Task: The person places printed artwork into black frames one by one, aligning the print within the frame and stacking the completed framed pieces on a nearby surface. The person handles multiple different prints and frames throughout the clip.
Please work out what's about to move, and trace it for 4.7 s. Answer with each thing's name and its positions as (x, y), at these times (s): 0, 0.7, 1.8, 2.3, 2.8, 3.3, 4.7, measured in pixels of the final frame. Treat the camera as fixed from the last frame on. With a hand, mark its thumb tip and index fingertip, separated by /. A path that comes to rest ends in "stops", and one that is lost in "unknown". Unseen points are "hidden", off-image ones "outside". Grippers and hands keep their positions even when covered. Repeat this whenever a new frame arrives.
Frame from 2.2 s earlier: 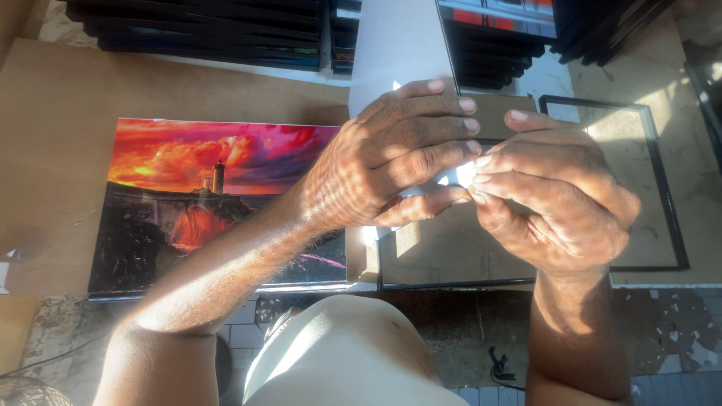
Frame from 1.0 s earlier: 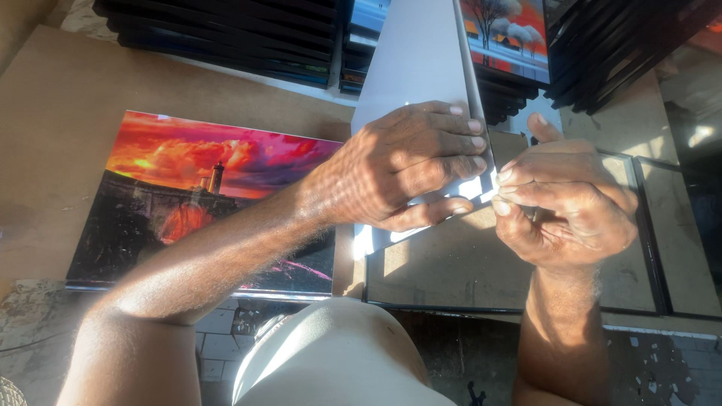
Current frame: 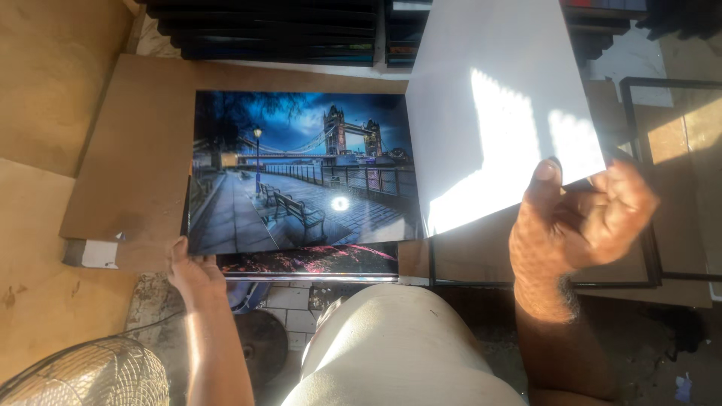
cottage and boat print: (496, 107) (344, 135) (368, 165) (396, 188) (400, 202) (400, 205) (411, 204)
blue Tower Bridge print: (302, 169) hidden hidden (276, 168) stops
thin black picture frame: (536, 209) (536, 209) (536, 209) (536, 209) (536, 209) (536, 209) (410, 204)
left hand: (185, 235)/(171, 233) (232, 137)/(244, 138) (258, 202)/(252, 168) (277, 229)/(269, 202) (294, 238)/(289, 214) (294, 238)/(286, 215) (282, 279)/(279, 272)
right hand: (547, 167)/(597, 164) (454, 254)/(462, 243) (624, 298)/(656, 305) (529, 248)/(537, 231) (513, 258)/(523, 240) (510, 263)/(524, 246) (523, 314)/(523, 311)

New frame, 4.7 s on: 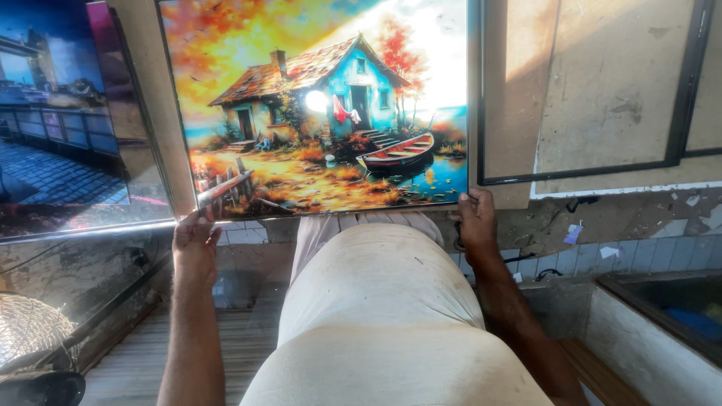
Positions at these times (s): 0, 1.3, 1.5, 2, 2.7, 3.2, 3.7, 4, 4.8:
cottage and boat print: (325, 99) (315, 103) (314, 104) (311, 104) (303, 109) stops
thin black picture frame: (325, 99) (318, 104) (318, 104) (317, 104) (306, 109) (310, 107) (307, 108) (303, 107) (298, 102)
left hand: (204, 220)/(199, 213) (180, 214)/(190, 203) (178, 212)/(186, 201) (174, 212)/(185, 203) (173, 215)/(181, 208) (174, 212)/(187, 204) (174, 212)/(185, 204) (178, 215)/(184, 209) (182, 199)/(175, 199)
right hand: (463, 196)/(465, 192) (469, 187)/(462, 174) (467, 187)/(460, 174) (465, 185)/(457, 173) (458, 183)/(448, 174) (456, 185)/(451, 178) (453, 187)/(446, 179) (444, 188)/(440, 181) (440, 179)/(452, 172)

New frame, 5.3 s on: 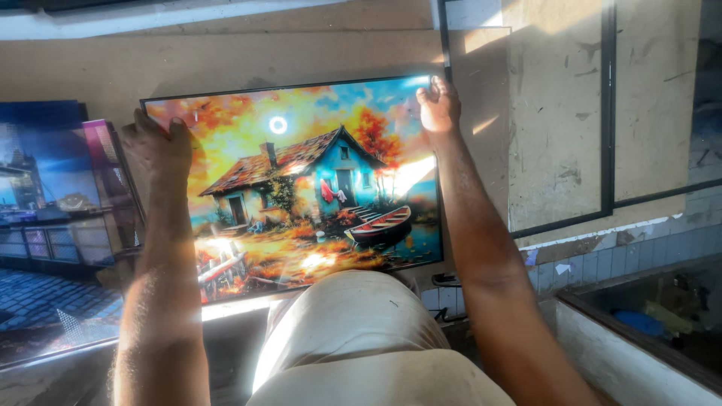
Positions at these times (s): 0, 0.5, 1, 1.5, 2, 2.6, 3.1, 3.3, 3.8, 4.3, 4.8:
cottage and boat print: (302, 189) (296, 181) (309, 188) (342, 187) (367, 183) (344, 180) (344, 192) (336, 185) (307, 163) (290, 43) outside
thin black picture frame: (302, 189) (296, 181) (309, 188) (342, 187) (367, 183) (344, 180) (344, 192) (336, 185) (307, 163) (290, 43) outside
left hand: (174, 121)/(141, 111) (101, 117)/(97, 118) (167, 125)/(170, 118) (239, 301)/(230, 292) (258, 289)/(244, 285) (368, 280)/(353, 248) (306, 278)/(270, 263) (250, 296)/(212, 292) (129, 282)/(131, 261) outside outside
right hand: (419, 85)/(436, 73) (461, 74)/(467, 72) (428, 95)/(439, 70) (473, 246)/(478, 239) (491, 243)/(502, 229) (330, 121)/(335, 73) (380, 192)/(400, 159) (433, 243)/(463, 222) (476, 221)/(470, 207) (499, 195)/(498, 163) outside

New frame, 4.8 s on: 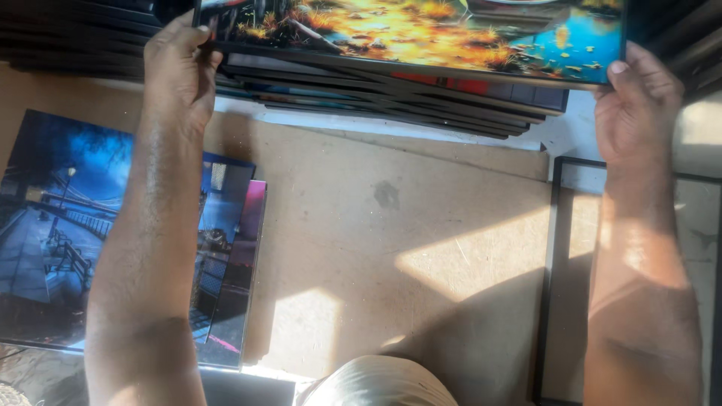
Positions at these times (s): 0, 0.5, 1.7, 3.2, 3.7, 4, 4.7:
cottage and boat print: (412, 28) (397, 30) hidden hidden hidden hidden hidden
blue Tower Bridge print: (79, 231) (79, 231) (124, 307) (186, 316) (336, 313) (395, 309) (398, 301)
thin black picture frame: (412, 34) (396, 35) hidden hidden hidden hidden hidden
thin black picture frame: (666, 288) (666, 288) (570, 222) (398, 299) stops
left hand: (204, 31)/(209, 7) (208, 35)/(212, 18) (258, 350)/(208, 347) (78, 387)/(82, 379) (213, 349)/(212, 319) (276, 325)/(277, 299) (274, 324)/(271, 302)
right hand: (612, 68)/(607, 40) (577, 60)/(565, 37) (526, 303)/(534, 293) (284, 370)/(288, 339) (457, 402)/(465, 374) (499, 389)/(510, 365) (499, 392)/(509, 367)

